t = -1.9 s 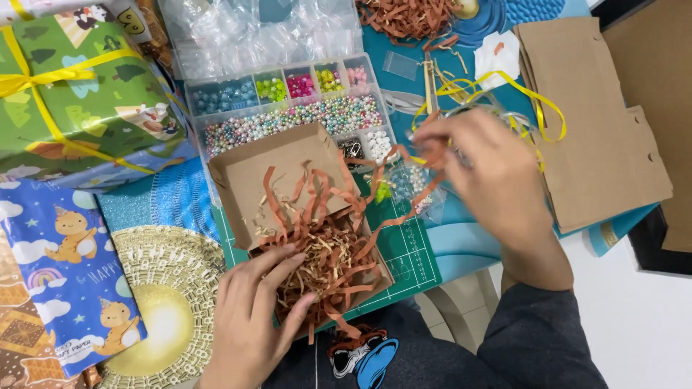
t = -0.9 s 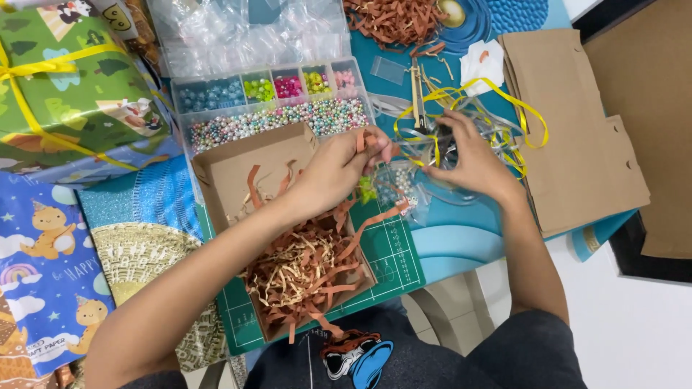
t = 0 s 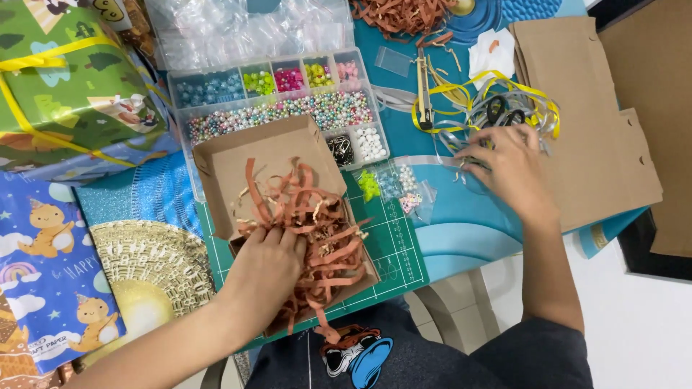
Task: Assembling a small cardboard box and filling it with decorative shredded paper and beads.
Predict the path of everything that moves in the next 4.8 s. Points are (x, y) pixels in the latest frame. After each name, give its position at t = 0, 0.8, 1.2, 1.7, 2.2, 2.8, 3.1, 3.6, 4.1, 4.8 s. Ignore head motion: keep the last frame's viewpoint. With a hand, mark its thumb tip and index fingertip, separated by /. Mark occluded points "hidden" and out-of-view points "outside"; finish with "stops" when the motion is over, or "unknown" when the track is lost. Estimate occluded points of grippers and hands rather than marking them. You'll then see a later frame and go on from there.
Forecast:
brown and tan shredded paper: (314, 240) (323, 229) (318, 236) (321, 235) (321, 235) (321, 236) (322, 235) (308, 233) (306, 237) (296, 246)
left hand: (276, 268)/(291, 246) (328, 275)/(336, 229) (299, 255)/(311, 247) (286, 247)/(313, 221) (316, 243)/(316, 221) (298, 244)/(316, 225) (300, 248)/(317, 230) (307, 288)/(315, 259) (284, 280)/(280, 257) (252, 278)/(251, 259)
right hand: (467, 168)/(461, 159) (462, 180)/(467, 174) (390, 207)/(391, 187) (470, 145)/(470, 142) (473, 150)/(473, 146) (484, 140)/(482, 137) (552, 91)/(554, 95) (437, 75)/(447, 47) (450, 62)/(454, 59) (321, 261)/(303, 241)

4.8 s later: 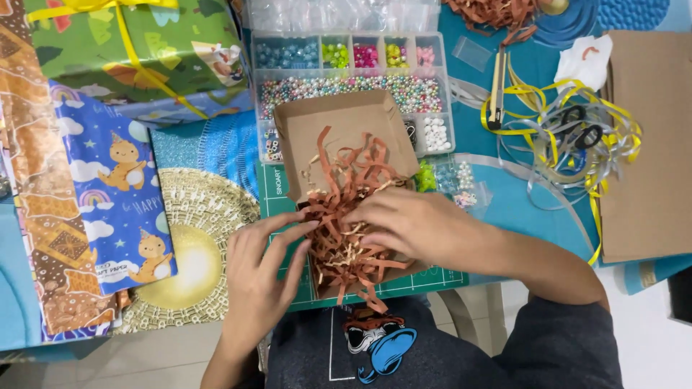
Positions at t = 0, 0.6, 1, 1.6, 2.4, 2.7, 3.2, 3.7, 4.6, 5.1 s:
brown and tan shredded paper: (351, 221) (358, 219) (354, 222) (359, 225) (348, 234) (343, 239) (352, 233) (360, 235) (355, 233) (347, 234)
left hand: (309, 244)/(311, 225) (311, 253)/(313, 237) (320, 259)/(320, 239) (351, 275)/(346, 256) (285, 256)/(281, 241) (311, 250)/(291, 203) (310, 261)/(319, 244) (322, 232)/(348, 202) (359, 301)/(315, 265) (373, 318)/(337, 283)
right hand: (371, 241)/(355, 218) (381, 287)/(377, 291) (369, 248)/(360, 231) (339, 162)/(329, 138) (404, 251)/(383, 231) (374, 249)/(339, 230) (410, 251)/(394, 239) (385, 261)/(381, 256) (390, 240)/(382, 240) (358, 236)/(338, 217)

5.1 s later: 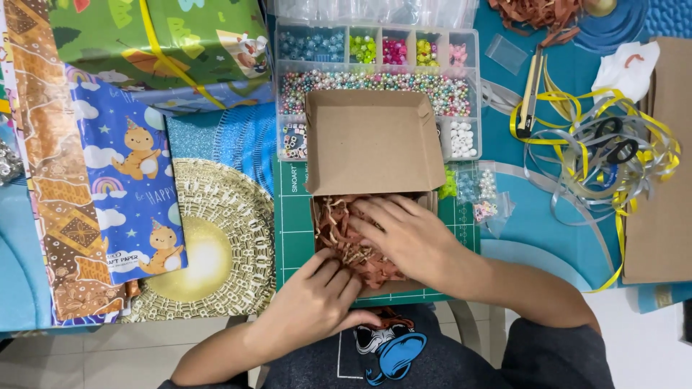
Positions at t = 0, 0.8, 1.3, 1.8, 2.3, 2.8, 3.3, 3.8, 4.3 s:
left hand: (384, 327)/(349, 287) (400, 336)/(376, 262) (387, 319)/(369, 266) (387, 305)/(343, 262) (393, 324)/(352, 260) (351, 309)/(330, 255) (350, 320)/(321, 225) (364, 316)/(327, 211) (361, 308)/(327, 221)
right hand: (373, 240)/(354, 219) (379, 255)/(366, 233) (393, 249)/(389, 239) (385, 273)/(388, 259) (367, 233)/(355, 215) (419, 280)/(423, 286) (401, 255)/(371, 242) (377, 245)/(356, 215) (428, 270)/(402, 260)

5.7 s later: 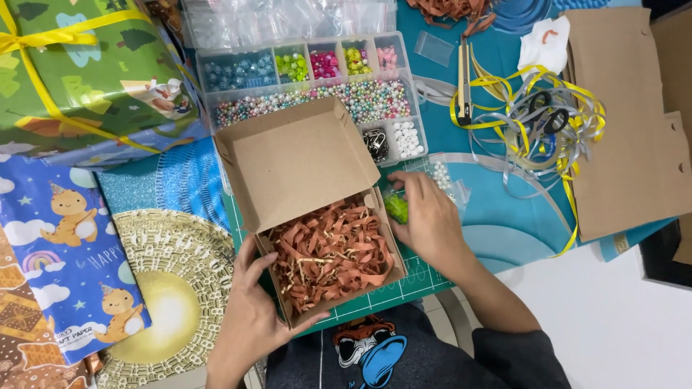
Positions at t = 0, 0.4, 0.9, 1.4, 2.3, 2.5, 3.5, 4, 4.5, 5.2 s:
small bag of lime green beads: (397, 206) (406, 202) (403, 203) (393, 206) (353, 218) stops
small bag of blue beads: (419, 169) (419, 169) (419, 169) (419, 169) (419, 169) (419, 169) (435, 183) (409, 187) (286, 243) (289, 237)
right hand: (391, 216)/(393, 181) (397, 208)/(400, 188) (408, 209)/(414, 201) (407, 209)/(407, 204) (446, 164)/(452, 163) (441, 177)/(443, 154) (416, 191)/(421, 176) (426, 193)/(422, 191) (295, 229)/(287, 231) (422, 192)/(426, 165)

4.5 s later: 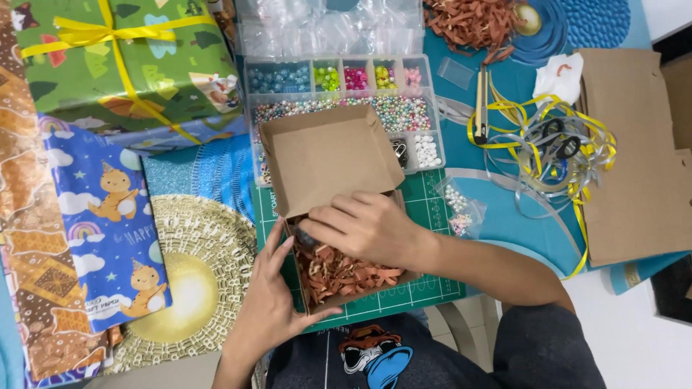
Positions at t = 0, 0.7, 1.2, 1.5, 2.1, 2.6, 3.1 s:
small bag of white pearl beads: (455, 198) (453, 193) (446, 199) (398, 255) (333, 279) stops
small bag of pastel pink beads: (461, 224) (461, 224) (461, 224) (461, 224) (461, 224) (460, 220) (434, 229)
left hand: (341, 313)/(290, 237) (339, 311)/(289, 239) (341, 312)/(291, 241) (341, 314)/(290, 241) (331, 331)/(286, 244) (294, 348)/(272, 265) (337, 326)/(299, 257)
right hand: (318, 222)/(311, 222) (436, 204)/(440, 178) (444, 194)/(451, 187) (415, 244)/(413, 233) (426, 251)/(417, 236) (456, 227)/(477, 211) (442, 234)/(444, 230)

